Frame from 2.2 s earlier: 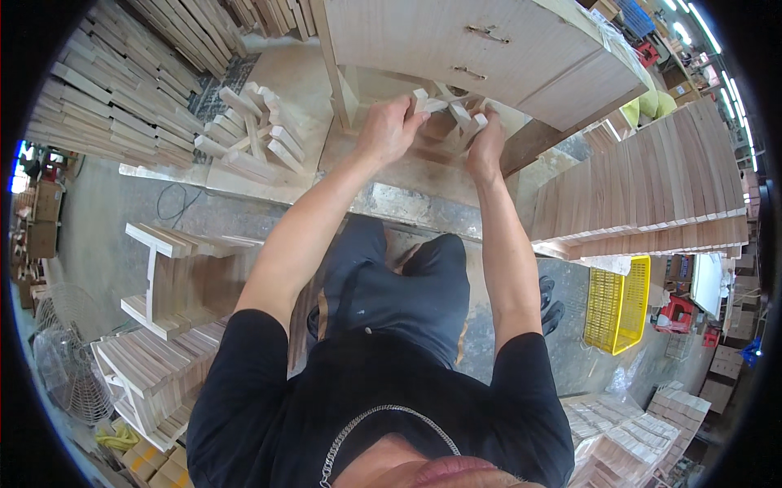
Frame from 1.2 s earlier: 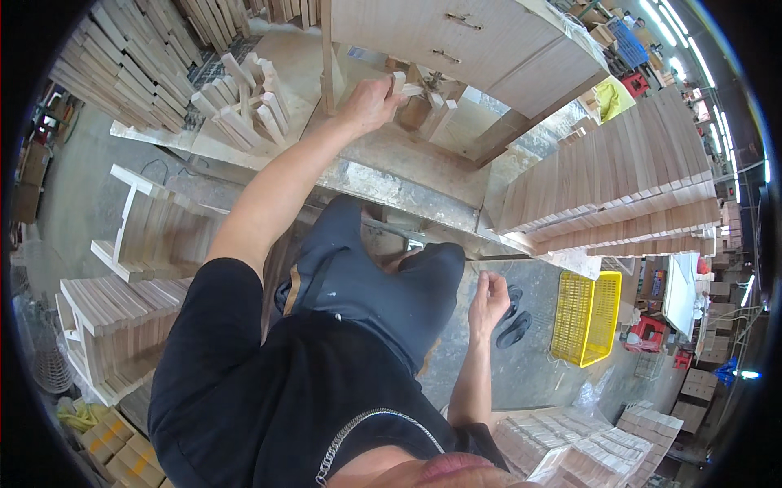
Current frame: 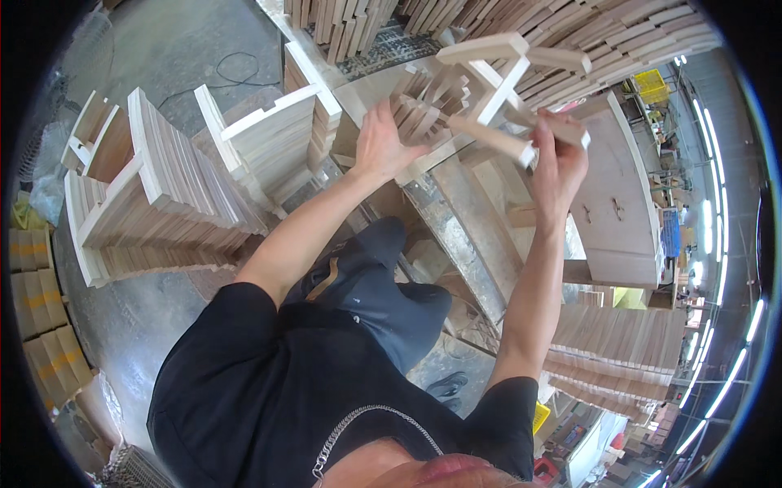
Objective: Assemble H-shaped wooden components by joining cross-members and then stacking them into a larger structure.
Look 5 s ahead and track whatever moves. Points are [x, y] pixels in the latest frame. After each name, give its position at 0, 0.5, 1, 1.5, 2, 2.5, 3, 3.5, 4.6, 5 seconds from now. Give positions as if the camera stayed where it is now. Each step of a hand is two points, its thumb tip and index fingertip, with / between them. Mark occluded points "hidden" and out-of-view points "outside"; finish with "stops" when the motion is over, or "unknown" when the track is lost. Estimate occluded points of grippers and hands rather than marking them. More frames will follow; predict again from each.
wooden cross-shaped stand: [503, 90] [472, 88] [454, 100] [450, 100] [444, 102] [440, 106] [442, 104] [444, 108] [456, 101] [453, 102]
nested stack of wooden stands: [430, 100] [430, 100] [430, 100] [430, 100] [430, 100] [430, 100] [430, 100] [430, 100] [444, 113] [443, 111]
left hand: [421, 142]/[390, 101] [414, 144]/[396, 106] [414, 145]/[396, 111] [419, 146]/[398, 111] [415, 149]/[395, 114] [438, 157]/[399, 107] [438, 152]/[400, 109] [439, 154]/[402, 110] [425, 159]/[390, 106] [434, 163]/[389, 97]
right hand: [541, 126]/[545, 118] [511, 93]/[509, 90] [495, 100]/[492, 96] [486, 107]/[488, 105] [482, 116]/[485, 115] [492, 102]/[487, 109] [485, 96]/[489, 107] [474, 84]/[478, 85] [459, 135]/[475, 131] [463, 138]/[478, 129]

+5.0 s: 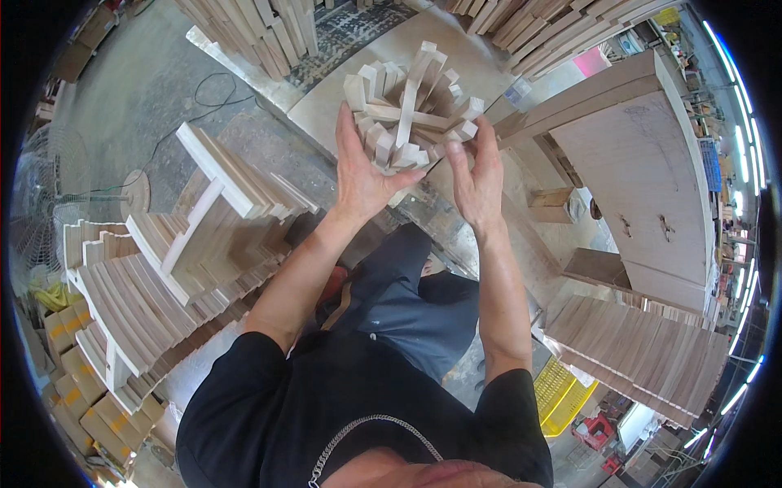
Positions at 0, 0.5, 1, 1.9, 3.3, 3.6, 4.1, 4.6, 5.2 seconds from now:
wooden cross-shaped stand: [407, 115] [411, 111] [409, 106] [436, 54] [437, 40] stops
nested stack of wooden stands: [407, 117] [408, 118] [405, 117] [433, 68] [431, 60] stops
H-shaped wooden piece: hidden hidden hidden [105, 297] [39, 300] [408, 276] [463, 254] [505, 417] [506, 339]
H-shaped wooden piece: hidden hidden hidden hidden hidden hidden [709, 414] [521, 434] [523, 364]
left hand: [423, 174]/[344, 108] [425, 154]/[346, 78] [411, 165]/[363, 109] [434, 101]/[386, 62] [86, 376]/[73, 360] [399, 359]/[406, 342] [455, 296]/[464, 293] [482, 399]/[498, 396] [490, 335]/[485, 330]
right hand: [448, 140]/[470, 115] [475, 99]/[474, 88] [426, 171]/[459, 132] [469, 312]/[498, 287] [459, 347]/[475, 327] [667, 432]/[678, 434] [707, 404]/[713, 395] [506, 415]/[509, 407] [496, 345]/[499, 330]

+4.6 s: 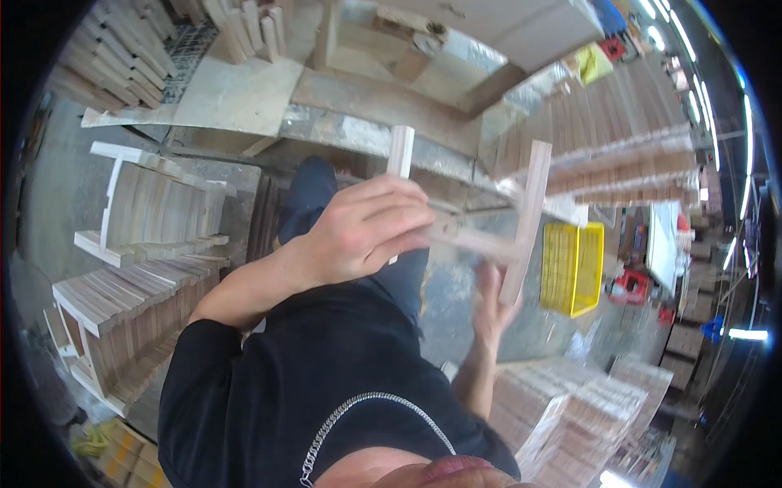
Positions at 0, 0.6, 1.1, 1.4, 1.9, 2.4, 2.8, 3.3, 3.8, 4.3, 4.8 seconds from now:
H-shaped wooden piece: [458, 234] [419, 176] [409, 103] [408, 65] [424, 45] [422, 45] [407, 70] [253, 98] [234, 93] stops
H-shaped wooden piece: [499, 250] [416, 166] [416, 100] [414, 64] [429, 48] [428, 48] [410, 72] [256, 99] [237, 93] [235, 99] [235, 99]
H-shaped wooden piece: [109, 201] [109, 201] [109, 201] [109, 201] [109, 201] [109, 201] [109, 201] [109, 201] [110, 210] [78, 189] [377, 166]
left hand: [418, 229]/[423, 206] [399, 176]/[397, 180] [383, 96]/[387, 104] [385, 76]/[380, 72] [400, 52]/[390, 50] [400, 53]/[389, 48] [375, 77]/[368, 77] [216, 156]/[250, 153] [126, 215]/[108, 211] [95, 213]/[82, 196] [368, 181]/[379, 177]
right hand: [496, 269]/[496, 261] [422, 191]/[419, 179] [424, 116]/[415, 116] [435, 75]/[415, 80] [467, 97]/[451, 102] [485, 213]/[479, 214] [467, 195]/[469, 176] [314, 89]/[308, 77] [273, 86]/[281, 74] [436, 168]/[439, 136] [683, 136]/[685, 125]

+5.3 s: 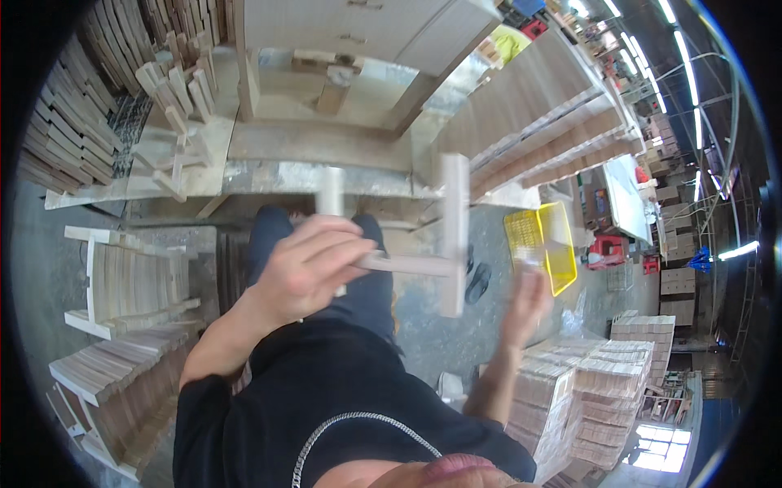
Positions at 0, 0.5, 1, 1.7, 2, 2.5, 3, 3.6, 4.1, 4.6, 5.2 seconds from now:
H-shaped wooden piece: [397, 264] [373, 227] [343, 201] [329, 173] [328, 129] [341, 77] [342, 72] [339, 74] [308, 151] [172, 106] [182, 146]
H-shaped wooden piece: [528, 259] [371, 208] [342, 198] [329, 171] [331, 129] [350, 80] [345, 76] [345, 77] [312, 151] [176, 104] [186, 144]
left hand: [358, 267]/[363, 242] [352, 245]/[354, 229] [324, 215]/[326, 215] [308, 184]/[312, 190] [295, 143]/[300, 131] [323, 87]/[312, 88] [323, 80]/[311, 83] [322, 80]/[310, 80] [288, 152]/[288, 156] [186, 186]/[163, 182] [194, 184]/[173, 180]
right hand: [533, 271]/[529, 265] [383, 238]/[383, 224] [351, 218]/[347, 213] [341, 189]/[336, 187] [342, 142]/[335, 145] [370, 83]/[356, 88] [424, 210]/[424, 207] [442, 248]/[443, 245] [412, 202]/[393, 175] [227, 85]/[225, 73] [207, 137]/[218, 130]

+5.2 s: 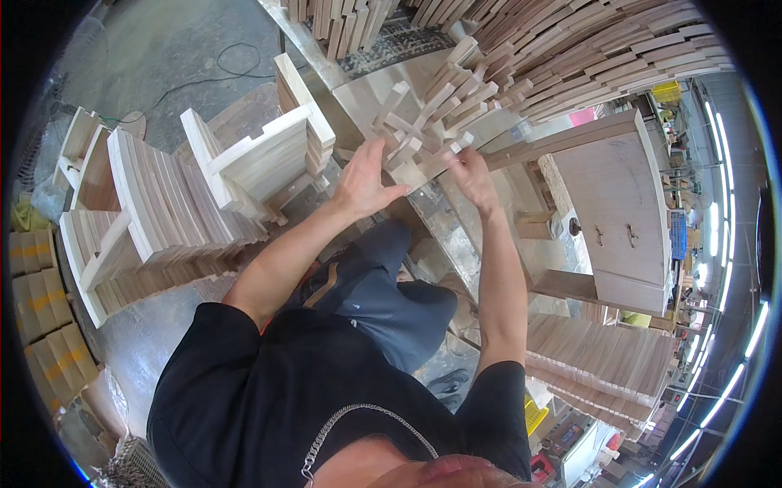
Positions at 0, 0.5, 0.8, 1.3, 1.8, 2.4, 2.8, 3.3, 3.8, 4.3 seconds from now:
wooden cross-shaped stand: [474, 85] [474, 85] [474, 85] [474, 85] [474, 85] [463, 71] [482, 71] [477, 63] stops
nested stack of wooden stands: [467, 94] [467, 94] [467, 94] [467, 94] [467, 94] [456, 82] [477, 81] stops
H-shaped wooden piece: [105, 249] [105, 249] [105, 249] [105, 249] [105, 249] [105, 249] [105, 249] [105, 249] [107, 229] [420, 296]
left hand: [395, 166]/[384, 141] [393, 155]/[377, 127] [395, 253]/[397, 215] [383, 241]/[392, 221] [474, 7]/[457, 24] [446, 17]/[452, 51] [462, 16]/[447, 42] [515, 279]/[542, 235] [93, 256]/[80, 242] [386, 331]/[396, 316]
right hand: [442, 149]/[446, 148] [420, 155]/[440, 145] [441, 168]/[468, 154] [444, 230]/[458, 216] [467, 161]/[468, 149] [448, 117]/[468, 117] [457, 119]/[480, 120] [447, 179]/[457, 158] [331, 232]/[328, 212] [535, 356]/[546, 356]

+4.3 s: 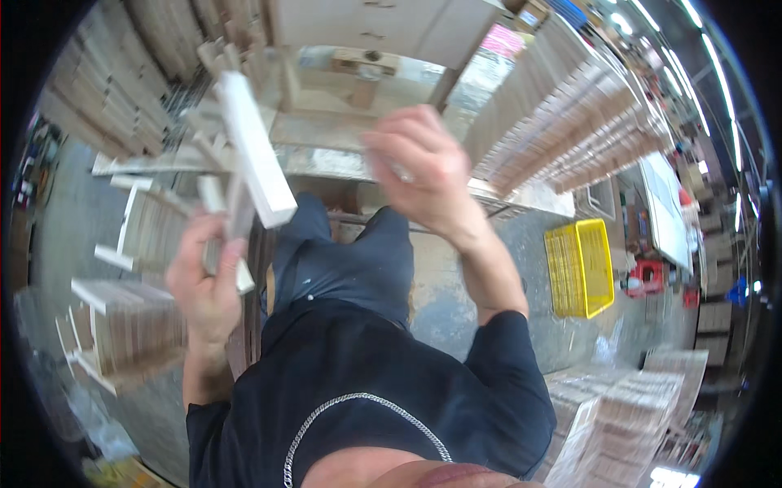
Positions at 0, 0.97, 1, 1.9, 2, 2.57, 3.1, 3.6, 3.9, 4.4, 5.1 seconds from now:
H-shaped wooden piece: [240, 207] [391, 212] [406, 223] [379, 193] [375, 183] [362, 110] [377, 83] [368, 83] [369, 78] [357, 124] [223, 101]
H-shaped wooden piece: hidden [545, 260] [498, 273] [375, 191] [373, 184] [363, 110] [379, 85] [372, 85] [373, 80] [358, 124] [222, 100]
left hand: [224, 246]/[217, 229] [353, 217]/[347, 196] [359, 225]/[356, 204] [355, 197]/[357, 202] [352, 187]/[355, 193] [340, 129]/[334, 120] [353, 86]/[343, 87] [347, 87]/[338, 86] [349, 85]/[341, 85] [328, 127]/[327, 131] [224, 157]/[208, 154]
right hand: [378, 152]/[371, 137] [529, 279]/[529, 276] [504, 274]/[505, 268] [381, 211]/[377, 204] [381, 200]/[375, 194] [394, 108]/[371, 122] [417, 88]/[397, 100] [455, 220]/[445, 224] [437, 215]/[431, 218] [425, 175]/[411, 153] [240, 79]/[240, 73]

